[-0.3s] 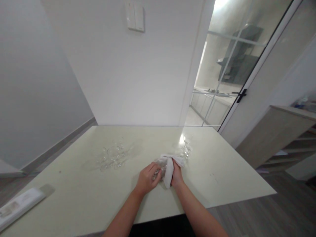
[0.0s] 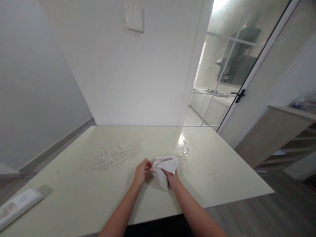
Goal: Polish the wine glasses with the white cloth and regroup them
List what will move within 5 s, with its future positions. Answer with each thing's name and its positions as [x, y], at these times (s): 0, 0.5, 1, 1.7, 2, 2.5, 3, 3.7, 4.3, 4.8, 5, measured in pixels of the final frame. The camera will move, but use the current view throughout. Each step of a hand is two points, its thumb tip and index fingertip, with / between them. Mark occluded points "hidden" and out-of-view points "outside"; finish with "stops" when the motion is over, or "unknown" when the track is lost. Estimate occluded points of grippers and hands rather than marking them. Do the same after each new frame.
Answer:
white cloth: [164, 169] [162, 174] [163, 170] [162, 178] [161, 179] [162, 179] [162, 178] [162, 180] [162, 180] [166, 169] [168, 168]
clear wine glass: [157, 169] [156, 167] [156, 166] [159, 173] [159, 174] [160, 174] [159, 169] [160, 173] [160, 173] [163, 161] [167, 160]
left hand: [148, 160]/[152, 167] [149, 164]/[150, 170] [150, 160]/[149, 167] [147, 163]/[147, 171] [146, 161]/[147, 170] [146, 161]/[147, 169] [145, 159]/[147, 168] [146, 163]/[147, 172] [146, 162]/[147, 170] [154, 164]/[153, 168] [158, 168]/[159, 172]
right hand: [162, 167]/[163, 162] [164, 160]/[159, 161] [164, 165]/[164, 162] [159, 174]/[159, 171] [160, 179]/[159, 173] [159, 178]/[157, 174] [161, 170]/[159, 167] [160, 173]/[160, 172] [161, 176]/[159, 171] [166, 162]/[161, 166] [167, 160]/[164, 164]

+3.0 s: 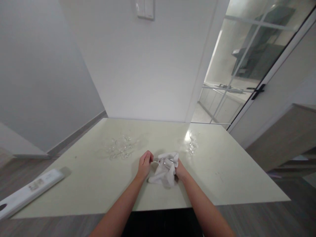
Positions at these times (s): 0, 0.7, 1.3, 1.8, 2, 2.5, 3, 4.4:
white cloth: [166, 171] [167, 173] [167, 173] [171, 163] [173, 162] [168, 174] hidden [169, 158]
clear wine glass: [164, 163] [165, 166] [165, 167] [168, 155] [172, 154] [165, 160] [163, 159] [152, 150]
left hand: [151, 152]/[152, 161] [152, 156]/[152, 164] [151, 154]/[153, 163] [159, 157]/[159, 161] [164, 161]/[164, 165] [161, 162]/[160, 160] [160, 162]/[163, 155] [146, 149]/[145, 144]
right hand: [166, 164]/[164, 161] [165, 166]/[165, 165] [166, 169]/[164, 165] [171, 156]/[166, 160] [172, 155]/[169, 158] [163, 169]/[165, 172] unknown

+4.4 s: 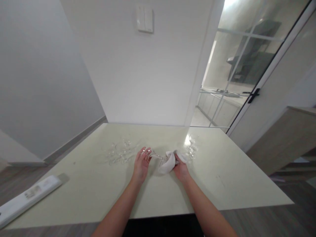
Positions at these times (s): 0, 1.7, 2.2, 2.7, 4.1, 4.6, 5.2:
white cloth: [169, 163] hidden hidden [166, 172] [169, 165] [168, 169] [172, 165]
clear wine glass: [152, 155] [195, 156] [194, 159] stops
clear wine glass: hidden [129, 149] [129, 149] [129, 149] [166, 153] [161, 157] [166, 156]
left hand: [146, 153]/[145, 149] [203, 168]/[194, 159] [205, 174]/[195, 169] [156, 147]/[155, 147] [162, 152]/[163, 144] [160, 155]/[160, 152] [160, 151]/[160, 155]

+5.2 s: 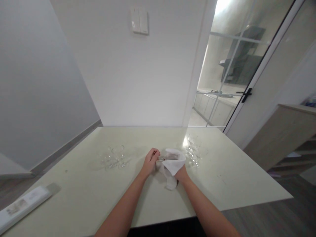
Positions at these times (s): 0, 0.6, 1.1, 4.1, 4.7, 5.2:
white cloth: [172, 167] [169, 168] [166, 164] [170, 174] [168, 173] [169, 162]
clear wine glass: [166, 158] [160, 162] [160, 160] [164, 159] [164, 159] [157, 156]
left hand: [159, 153]/[160, 157] [156, 150]/[155, 160] [153, 150]/[152, 159] [166, 160]/[166, 151] [169, 162]/[168, 153] [158, 150]/[156, 146]
right hand: [166, 165]/[168, 158] [166, 163]/[167, 156] [171, 158]/[166, 157] [165, 168]/[163, 168] [162, 166]/[159, 164] [169, 156]/[166, 155]

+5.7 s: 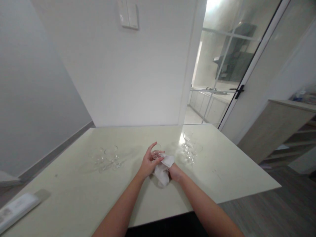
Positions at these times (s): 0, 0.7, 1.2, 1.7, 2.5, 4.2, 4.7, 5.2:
clear wine glass: [158, 157] [154, 154] [170, 141] [178, 142] [178, 145] stops
clear wine glass: [114, 155] [114, 155] [114, 155] [114, 155] [114, 155] [160, 161] [156, 161] [155, 164]
left hand: [162, 158]/[156, 143] [159, 155]/[150, 143] [176, 144]/[169, 136] [183, 141]/[176, 134] [156, 149]/[152, 143] [147, 155]/[148, 163] stops
right hand: [159, 159]/[155, 158] [159, 160]/[156, 162] [156, 169]/[153, 172] [154, 172]/[150, 169] [156, 167]/[152, 168] [160, 168]/[162, 163] [161, 164]/[162, 158] unknown

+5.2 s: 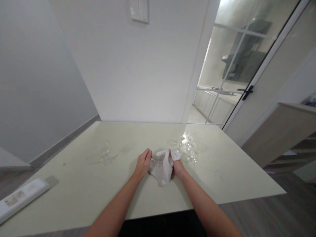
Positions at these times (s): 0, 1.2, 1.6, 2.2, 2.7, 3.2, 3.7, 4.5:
white cloth: hidden [166, 174] [166, 175] [167, 174] [172, 159] [164, 171] stops
clear wine glass: [158, 160] [164, 163] [163, 163] [164, 162] [166, 160] [158, 157] stops
left hand: [152, 152]/[151, 159] [152, 154]/[151, 161] [151, 152]/[152, 160] [153, 152]/[152, 159] [164, 161]/[164, 167] [157, 157]/[157, 150] [159, 160]/[159, 149] [159, 160]/[160, 149]

